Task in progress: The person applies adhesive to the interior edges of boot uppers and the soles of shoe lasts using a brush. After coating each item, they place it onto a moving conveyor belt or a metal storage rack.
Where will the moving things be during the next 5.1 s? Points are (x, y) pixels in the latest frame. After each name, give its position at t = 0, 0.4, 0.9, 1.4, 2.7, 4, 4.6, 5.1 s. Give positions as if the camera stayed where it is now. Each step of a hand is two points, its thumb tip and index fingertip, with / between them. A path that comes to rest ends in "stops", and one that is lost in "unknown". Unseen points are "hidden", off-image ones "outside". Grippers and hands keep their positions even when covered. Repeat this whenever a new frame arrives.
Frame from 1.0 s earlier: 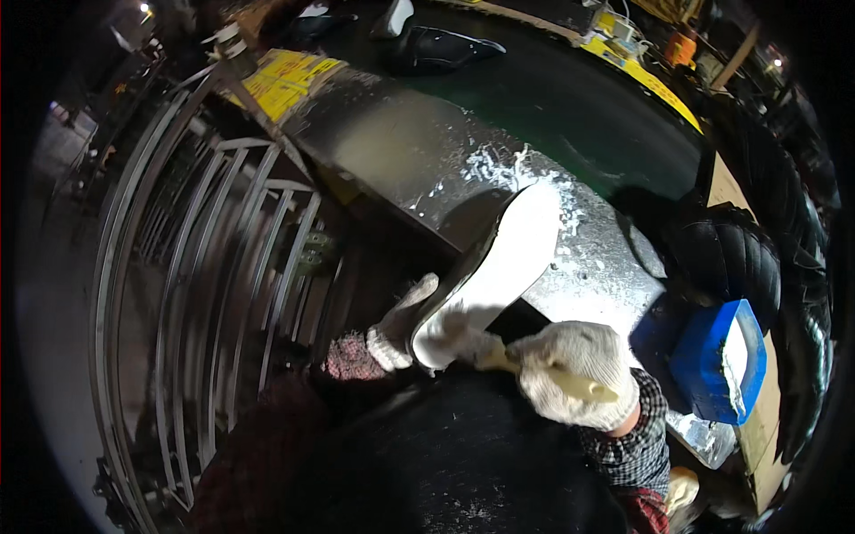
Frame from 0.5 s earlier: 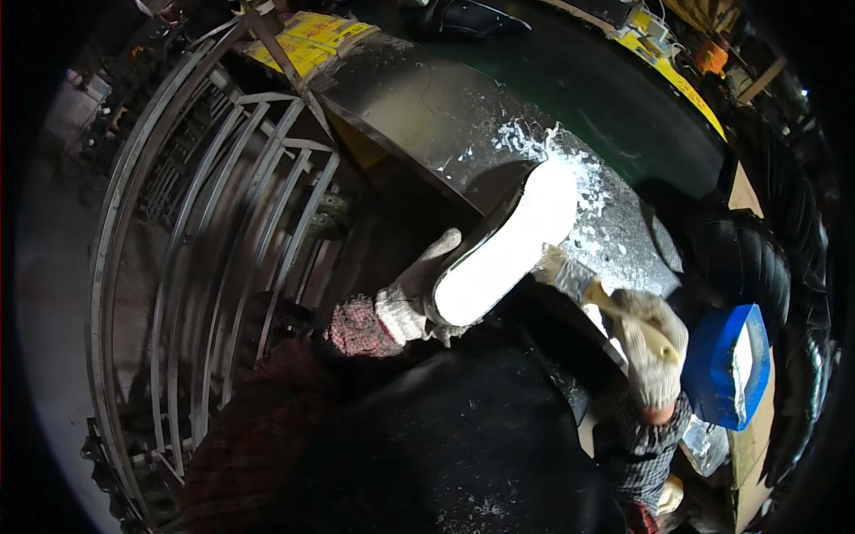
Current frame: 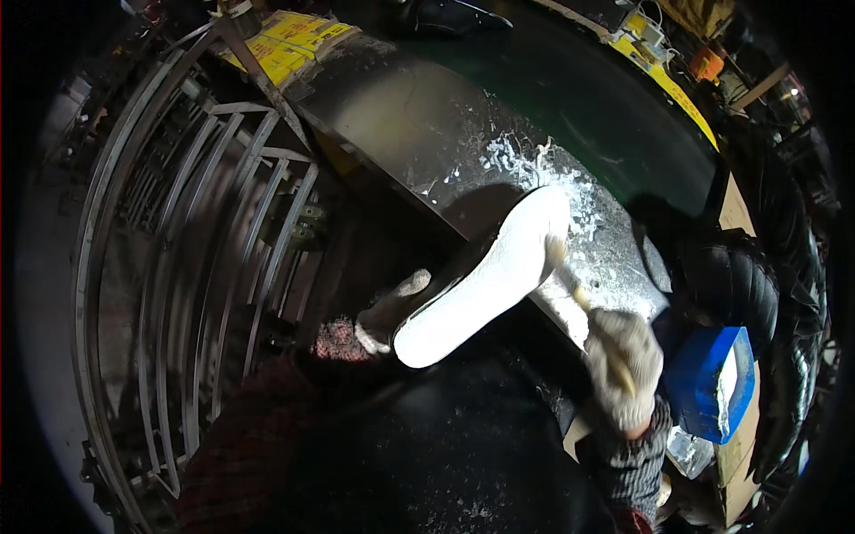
shoe last with white sole: (484, 280) (482, 287) (533, 116) (507, 7) stops
yellow-handled glue brush: (585, 302) (585, 272) (689, 383) (728, 479) (796, 245) (679, 170) (756, 280) (614, 207)
stack of black boot uppers: (711, 283) (711, 283) (711, 283) (711, 283) (704, 214) (434, 161) (377, 30) (341, 53)
stack of black boot uppers: (753, 291) (753, 291) (753, 291) (753, 291) (733, 277) (578, 143) (695, 248) (504, 111)
left hand: (414, 263)/(462, 288) (434, 281)/(468, 290) (498, 120)/(516, 139) (701, 234)/(702, 245) (685, 175)/(713, 171) (377, 146)/(435, 124) (377, 89)/(368, 63) (458, 105)/(449, 51)
right hand: (600, 345)/(611, 322) (588, 302)/(589, 276) (685, 418)/(696, 399) (716, 504)/(729, 492) (782, 242)/(780, 226) (641, 198)/(680, 171) (722, 263)/(736, 254) (583, 215)/(601, 202)

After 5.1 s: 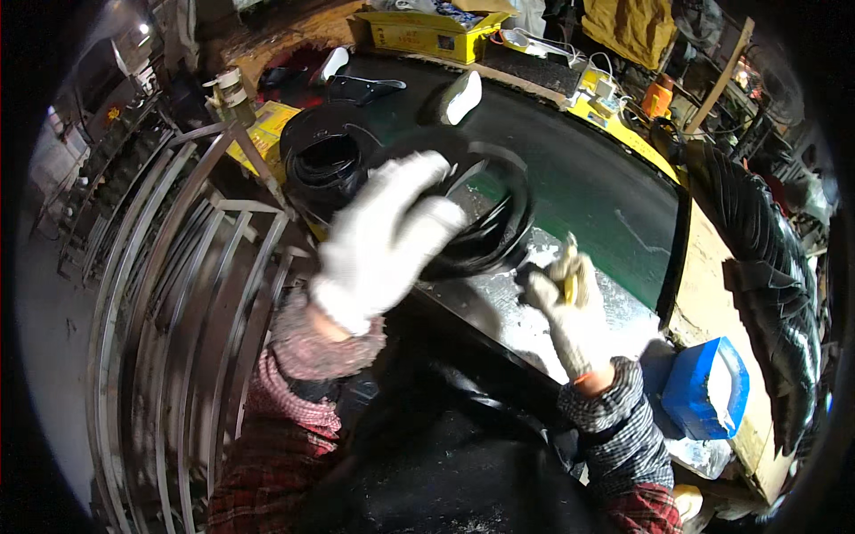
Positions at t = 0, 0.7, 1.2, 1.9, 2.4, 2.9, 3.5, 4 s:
yellow-handled glue brush: (570, 274) (748, 400) (725, 450) (619, 322) (633, 406) (630, 398) (651, 372) (591, 289)
stack of black boot uppers: (470, 214) (435, 220) (418, 223) stops
single black boot upper: hidden (348, 150) (498, 301) (519, 319) (522, 277) (520, 235) (470, 106) (470, 106)
left hand: (434, 218)/(421, 169) (402, 222)/(404, 211) (525, 342)/(520, 353) (532, 350)/(536, 345) (526, 306)/(518, 316) (506, 299)/(498, 285) (378, 355)/(387, 354) (331, 314)/(318, 319)
right hand: (546, 286)/(559, 272) (769, 418)/(765, 409) (736, 455)/(735, 446) (639, 346)/(637, 323) (660, 422)/(657, 410) (645, 404)/(641, 392) (668, 389)/(668, 376) (593, 290)/(613, 298)

